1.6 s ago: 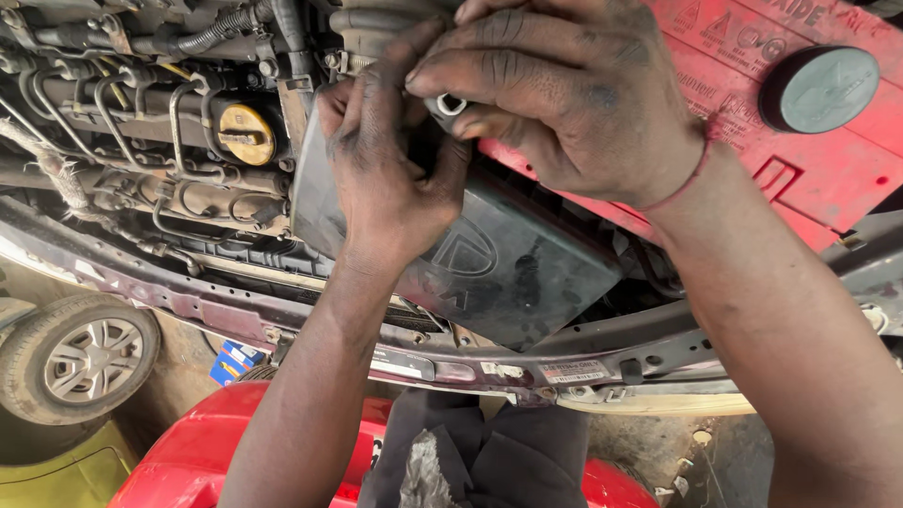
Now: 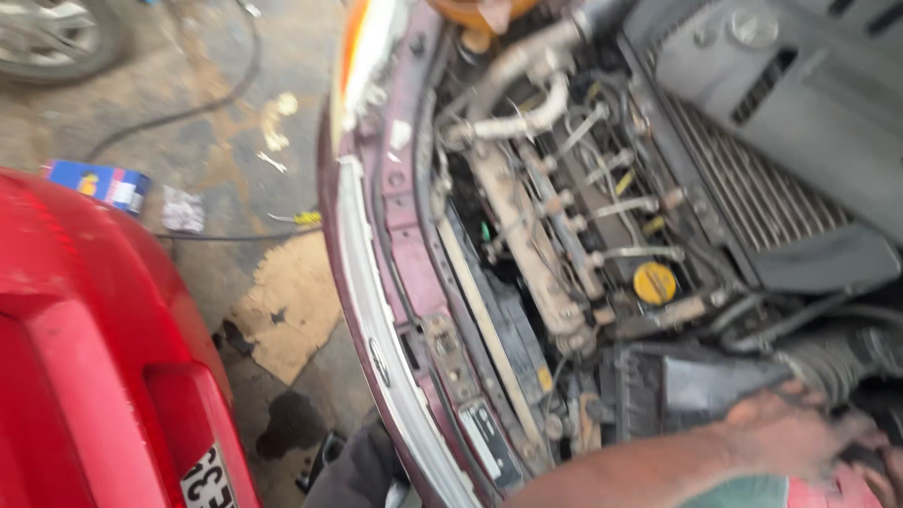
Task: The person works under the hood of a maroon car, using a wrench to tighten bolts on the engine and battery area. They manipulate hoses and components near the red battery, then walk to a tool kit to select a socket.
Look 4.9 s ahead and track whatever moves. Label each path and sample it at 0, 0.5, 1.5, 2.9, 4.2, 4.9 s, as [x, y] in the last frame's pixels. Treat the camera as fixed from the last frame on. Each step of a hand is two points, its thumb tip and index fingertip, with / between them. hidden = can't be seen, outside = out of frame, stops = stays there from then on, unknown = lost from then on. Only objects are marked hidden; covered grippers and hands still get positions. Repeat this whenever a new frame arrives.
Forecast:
black-handled ratchet wrench with socket: hidden [853, 453] [827, 430] [807, 425] [798, 422] [794, 423]
left hand: [832, 476]/[872, 436] [804, 446]/[853, 413] [808, 440]/[824, 417] [792, 424]/[806, 415] [784, 426]/[786, 415] [794, 433]/[793, 419]
right hand: [834, 441]/[849, 484] [851, 465]/[890, 462] [874, 479]/[885, 451] [843, 461]/[889, 444] [843, 449]/[857, 428] [831, 456]/[847, 436]

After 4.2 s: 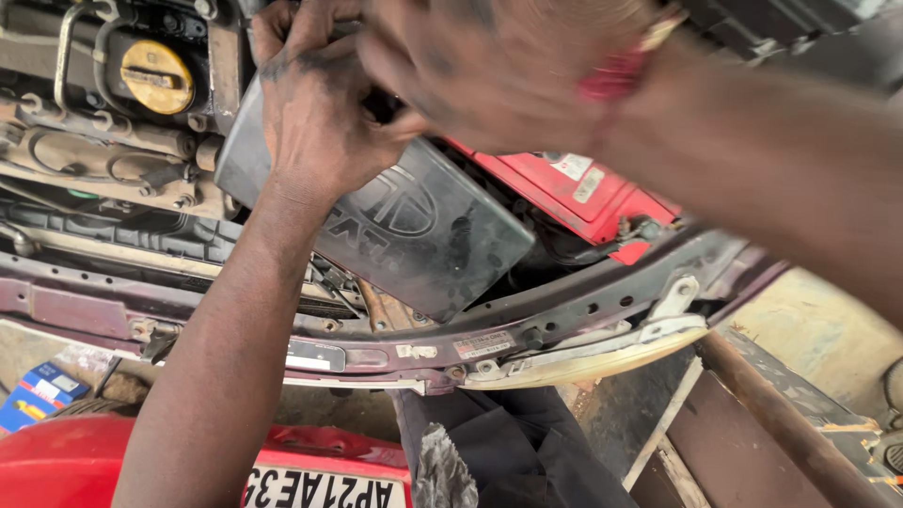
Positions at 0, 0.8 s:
right hand: [428, 86]/[411, 38] [461, 90]/[432, 53]

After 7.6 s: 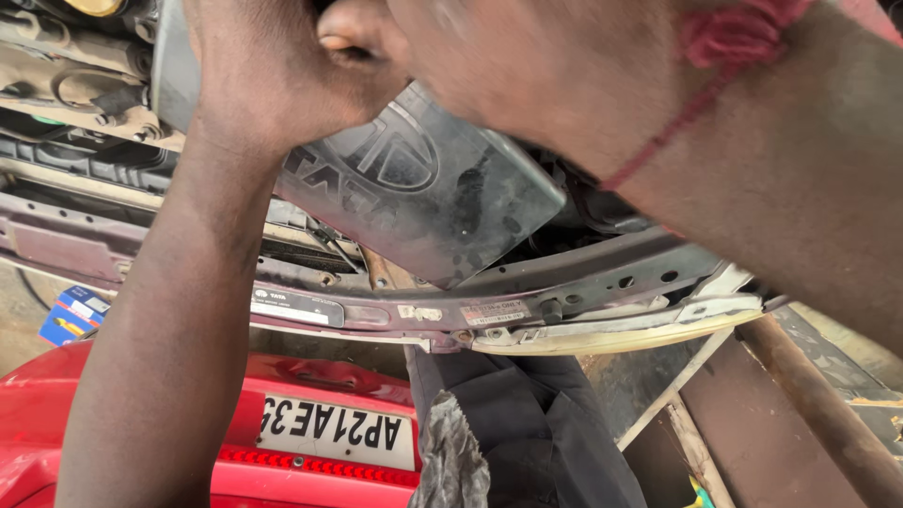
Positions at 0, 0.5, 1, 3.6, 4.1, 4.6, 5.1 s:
left hand: [384, 26]/[355, 17] [364, 34]/[343, 39] [394, 39]/outside [399, 19]/outside [333, 0]/outside outside outside

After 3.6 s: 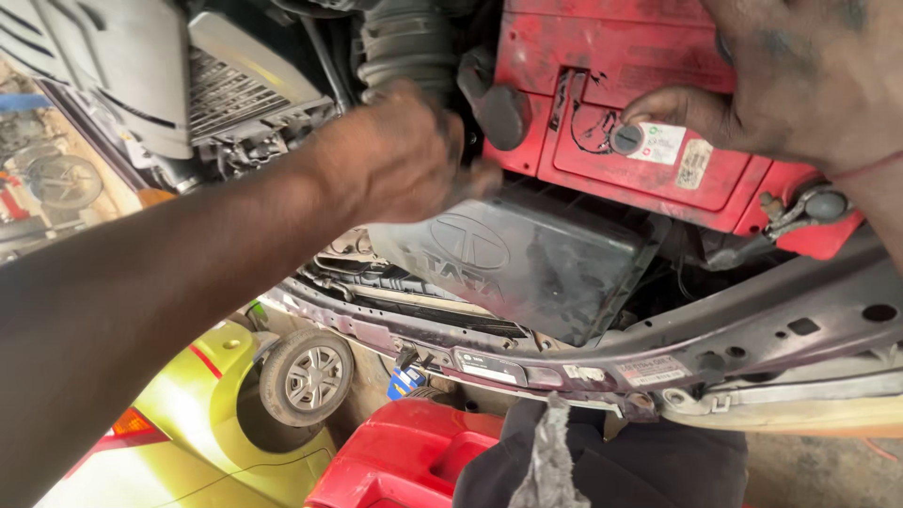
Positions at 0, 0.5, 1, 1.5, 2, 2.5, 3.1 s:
black-handled ratchet wrench with socket: hidden hidden hidden [421, 143] [440, 145] hidden hidden
left hand: [447, 171]/[473, 142] [418, 175]/[460, 101] [448, 134]/[416, 138] [410, 158]/[387, 156] [421, 168]/[390, 179] [419, 169]/[405, 163] [400, 170]/[403, 143]
right hand: [642, 111]/[729, 14] [651, 127]/[709, 37] [670, 115]/[677, 88] [716, 103]/[698, 113] [742, 105]/[725, 107] [680, 116]/[708, 11] [671, 118]/[706, 26]

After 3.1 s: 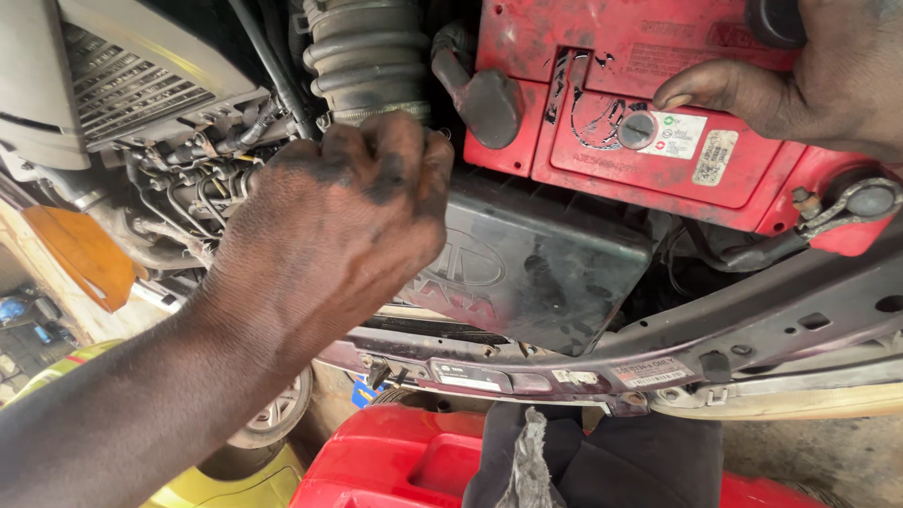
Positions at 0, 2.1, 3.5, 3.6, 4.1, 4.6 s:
black-handled ratchet wrench with socket: hidden hidden [199, 257] [221, 231] [273, 179] [273, 161]
left hand: [381, 179]/[383, 146] [422, 163]/[353, 148] [219, 250]/[158, 235] [253, 237]/[186, 218] [311, 178]/[232, 177] [321, 161]/[230, 166]

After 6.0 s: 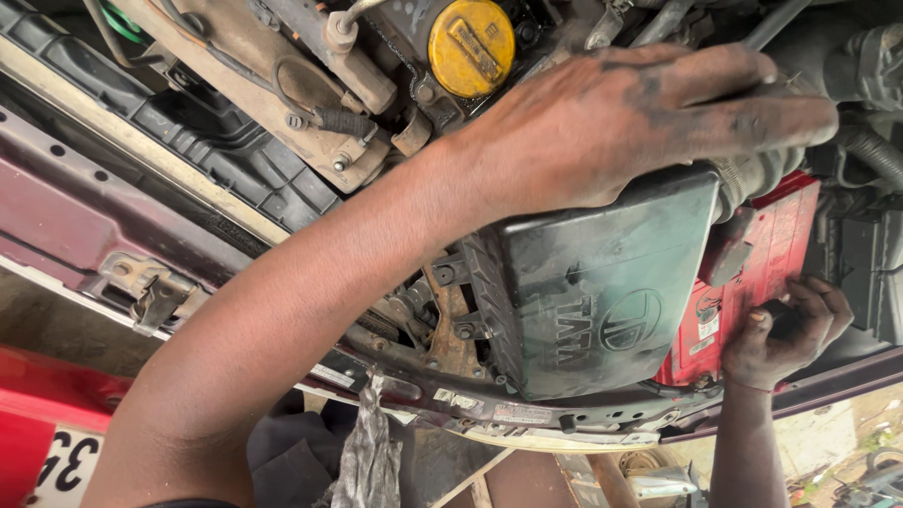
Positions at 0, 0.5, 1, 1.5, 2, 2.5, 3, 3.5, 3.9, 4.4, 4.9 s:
black-handled ratchet wrench with socket: [755, 87] [749, 185] [819, 210] [765, 213] [756, 168] [765, 134] [509, 275] [500, 238] [486, 243] [497, 281] [448, 296]
left hand: [655, 115]/[806, 113] [815, 225]/[776, 182] [885, 234]/[823, 187] [747, 179]/[796, 112] [706, 195]/[723, 122] [704, 185]/[744, 97] [467, 255]/[488, 221] [443, 231]/[458, 210] [438, 230]/[447, 213] [348, 318]/[342, 289] [109, 308]/[93, 287]
right hand: [757, 314]/[790, 286] [756, 314]/[788, 287] [815, 319]/outside [727, 215]/[744, 167] [753, 191]/[812, 169] [749, 167]/[841, 165] [566, 327]/[628, 307] [527, 315]/[577, 279] [527, 334]/[550, 276] [553, 311]/[530, 270] [501, 340]/[479, 300]

